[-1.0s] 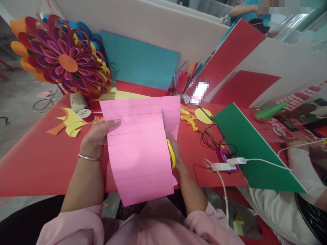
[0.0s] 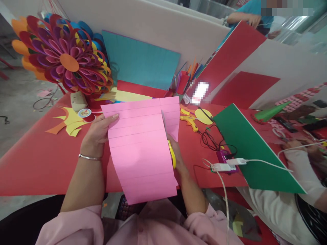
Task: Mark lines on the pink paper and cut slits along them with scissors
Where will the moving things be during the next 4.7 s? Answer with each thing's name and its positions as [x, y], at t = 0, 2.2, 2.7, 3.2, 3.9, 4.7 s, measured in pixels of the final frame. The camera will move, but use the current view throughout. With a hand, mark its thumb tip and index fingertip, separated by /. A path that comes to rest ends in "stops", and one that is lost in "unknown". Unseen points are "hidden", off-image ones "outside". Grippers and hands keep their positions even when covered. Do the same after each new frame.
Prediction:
scissors with red and yellow handles: [170, 142] [169, 137] stops
right hand: [160, 144]/[157, 139] [159, 137]/[158, 137] unknown

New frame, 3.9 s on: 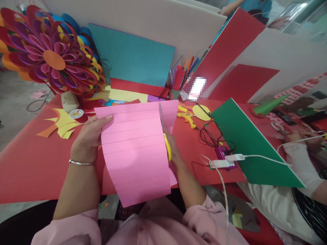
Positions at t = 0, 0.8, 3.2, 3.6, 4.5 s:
pink paper strip: [170, 120] [170, 118] [168, 121] [170, 173] [170, 173]
right hand: [156, 137]/[154, 133] [156, 137]/[154, 132] [157, 138]/[156, 135] [158, 137]/[156, 131] [156, 133]/[159, 128]

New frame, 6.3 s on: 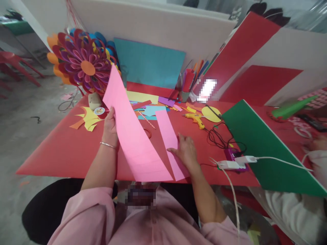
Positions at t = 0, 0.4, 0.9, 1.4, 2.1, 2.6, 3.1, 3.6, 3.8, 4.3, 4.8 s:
large pink lined paper sheet: [132, 136] [146, 140] [146, 149] [146, 150] [146, 152] stops
pink paper strip: [171, 143] [173, 144] [172, 146] [171, 146] [173, 148] [174, 142] [174, 133] [157, 110] [156, 108] [126, 87] [141, 84]
left hand: [115, 107]/[122, 107] [130, 113]/[132, 113] [136, 118]/[134, 118] unknown
right hand: [171, 149]/[180, 135] [175, 149]/[176, 138] [165, 125]/[177, 113] [161, 121]/[171, 112] [167, 121]/[171, 112] [176, 171]/[174, 159] [183, 168]/[191, 152] [172, 148]/[179, 130] [164, 120]/[172, 103] [149, 86]/[151, 90] [153, 82]/[154, 84]

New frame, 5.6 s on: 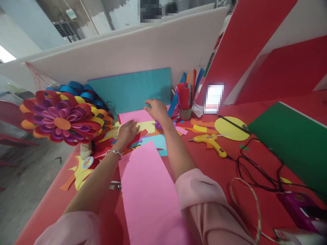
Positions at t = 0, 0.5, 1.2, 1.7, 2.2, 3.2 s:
large pink lined paper sheet: [151, 194] [151, 194] [160, 191] [164, 180] [160, 179] [160, 200]
scissors with red and yellow handles: [117, 186] [117, 186] [117, 186] [132, 192] [130, 194] [127, 200]
left hand: [139, 126]/[138, 123] [139, 154]/[136, 141] [146, 192]/[143, 173] [125, 196]/[133, 179] unknown
right hand: [145, 107]/[145, 103] [152, 141]/[153, 139] [161, 174]/[162, 155] [175, 169]/[173, 149] [171, 170]/[169, 155] [154, 180]/[149, 171]

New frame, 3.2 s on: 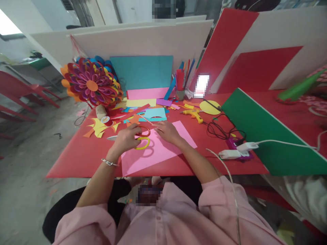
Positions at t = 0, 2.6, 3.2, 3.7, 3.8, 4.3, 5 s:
scissors with red and yellow handles: [137, 138] [165, 129] [166, 127] [165, 127] [165, 127] [165, 129] [165, 130]
pencil: [148, 122] hidden [152, 99] [149, 104] [146, 103] [144, 106] [144, 106]
left hand: [137, 138]/[140, 136] [157, 116]/[159, 113] [148, 105]/[151, 104] [144, 108]/[143, 108] [142, 109]/[141, 109] [142, 110]/[140, 109] [168, 135]/[171, 128]
right hand: [155, 129]/[151, 126] [163, 137]/[159, 126] [164, 136]/[159, 125] [163, 137]/[159, 126] [163, 137]/[158, 126] [163, 137]/[157, 126] [162, 140]/[156, 130]

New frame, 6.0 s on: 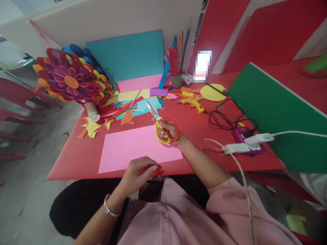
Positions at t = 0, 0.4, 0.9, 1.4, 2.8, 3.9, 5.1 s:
large pink lined paper sheet: [139, 148] [134, 157] [125, 139] [120, 115] [124, 107] stops
scissors with red and yellow handles: [160, 123] [150, 136] [163, 125] [174, 113] [160, 125] [156, 126] [157, 126]
left hand: [158, 167]/[160, 170] [140, 166]/[151, 180] [121, 160]/[126, 161] [132, 131]/[132, 138] [129, 111]/[132, 105] stops
right hand: [158, 122]/[153, 122] [149, 137]/[143, 137] [160, 128]/[152, 124] [164, 118]/[168, 110] [158, 130]/[155, 124] [152, 131]/[153, 133] [154, 132]/[152, 129]

